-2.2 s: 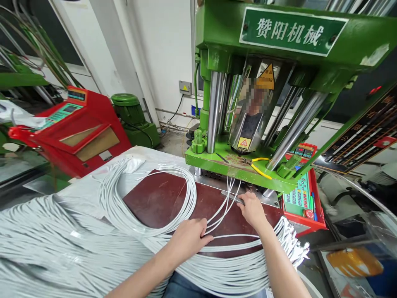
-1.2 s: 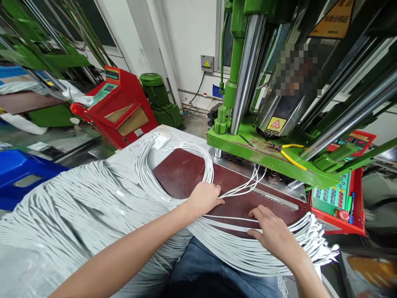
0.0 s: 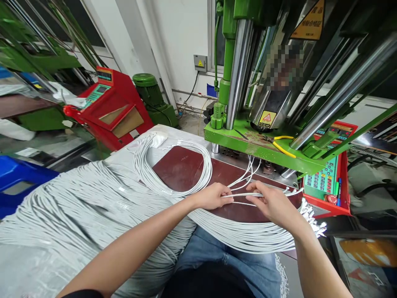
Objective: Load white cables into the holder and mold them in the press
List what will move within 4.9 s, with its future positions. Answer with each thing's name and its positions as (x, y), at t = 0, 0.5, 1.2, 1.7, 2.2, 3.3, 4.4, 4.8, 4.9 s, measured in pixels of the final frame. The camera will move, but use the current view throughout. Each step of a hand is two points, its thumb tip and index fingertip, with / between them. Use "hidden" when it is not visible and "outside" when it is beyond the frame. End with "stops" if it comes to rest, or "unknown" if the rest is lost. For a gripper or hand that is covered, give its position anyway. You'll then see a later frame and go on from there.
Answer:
bunch of white cables: (243, 197) (247, 203) (278, 206) (289, 261) (330, 260) (312, 244) (346, 249) (330, 246) (330, 247)
left hand: (233, 199)/(229, 202) (223, 202)/(227, 205) (244, 206)/(238, 211) (275, 281)/(265, 283) (300, 280)/(294, 291) (302, 231)/(298, 242) (315, 245)/(318, 253) (309, 235)/(312, 243) (308, 235)/(310, 242)
right hand: (249, 196)/(248, 194) (254, 202)/(252, 202) (276, 205)/(278, 205) (256, 222)/(261, 229) (303, 197)/(274, 205) (294, 218)/(294, 228) (309, 195)/(295, 193) (293, 207)/(277, 202) (294, 207)/(275, 201)

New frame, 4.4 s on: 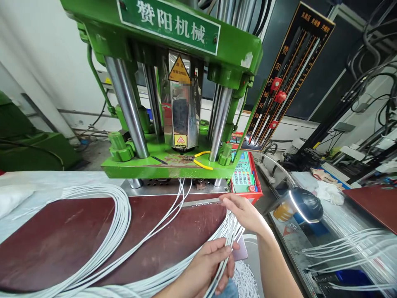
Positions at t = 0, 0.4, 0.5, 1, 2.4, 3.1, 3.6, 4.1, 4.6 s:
flat metal holder bar: (203, 202) (203, 202) (203, 202) (203, 202) (200, 204) (205, 219) stops
bunch of white cables: (228, 244) (223, 249) (223, 252) (218, 258) (196, 255) (199, 258) (198, 258) (202, 257) (196, 256)
left hand: (234, 244)/(240, 247) (229, 237)/(235, 241) (229, 237)/(234, 241) (225, 237)/(227, 250) (204, 237)/(204, 247) (211, 244)/(212, 258) (210, 243)/(210, 257) (209, 240)/(209, 247) (207, 241)/(205, 253)
right hand: (223, 200)/(218, 202) (215, 217)/(206, 217) (214, 217)/(203, 218) (207, 228)/(197, 222) (208, 208)/(209, 205) (207, 217)/(200, 211) (207, 218)/(200, 211) (209, 218)/(202, 211) (208, 220)/(200, 214)

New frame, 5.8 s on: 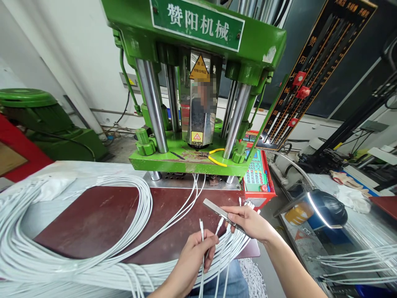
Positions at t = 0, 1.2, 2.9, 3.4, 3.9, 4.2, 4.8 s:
flat metal holder bar: (222, 214) (221, 212) (211, 214) stops
flat metal holder bar: hidden hidden hidden hidden (196, 175) (199, 215) (195, 221)
bunch of white cables: (183, 210) (183, 210) (190, 190) (189, 184) (194, 209) (205, 250) (197, 262)
bunch of white cables: (210, 250) (216, 244) (213, 232) stops
left hand: (218, 236)/(214, 246) (213, 224)/(208, 239) (199, 175)/(202, 176) (198, 175)/(202, 177) (201, 204)/(208, 212) (182, 222)/(198, 231) (179, 209)/(184, 223)

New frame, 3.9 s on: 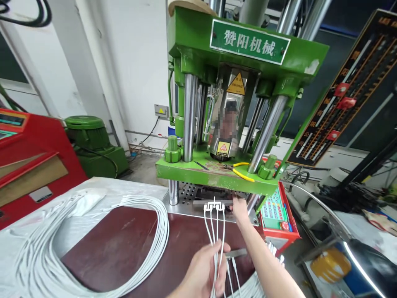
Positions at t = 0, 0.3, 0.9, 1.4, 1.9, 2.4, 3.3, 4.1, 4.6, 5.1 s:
flat metal holder bar: (213, 204) (219, 255) (219, 266) (222, 265) (218, 268) (213, 273) (240, 283) (229, 220) (214, 224) (210, 224)
bunch of white cables: (217, 247) outside outside outside outside outside outside (134, 233) (95, 190) (120, 210)
left hand: (220, 241)/(228, 251) (202, 261)/(216, 276) (203, 246)/(205, 264) (204, 245)/(207, 259) (206, 248)/(208, 267) (210, 249)/(213, 269) (225, 254)/(225, 276) unknown
right hand: (231, 190)/(228, 196) (248, 228)/(241, 237) (250, 241)/(238, 248) (251, 272)/(245, 251) (241, 283)/(229, 253) (221, 297)/(214, 260) outside/(284, 295) (232, 220)/(231, 227) (220, 226)/(223, 226) (216, 227)/(219, 226)

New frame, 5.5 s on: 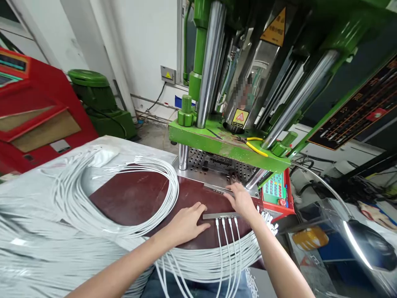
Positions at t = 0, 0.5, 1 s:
flat metal holder bar: (221, 215) (227, 207) (232, 196)
bunch of white cables: (229, 250) (233, 246) (241, 238)
left hand: (208, 222)/(207, 214) (213, 205)/(212, 204) (227, 198)/(226, 188)
right hand: (227, 195)/(227, 191) (246, 216)/(241, 210) (238, 202)/(232, 198)

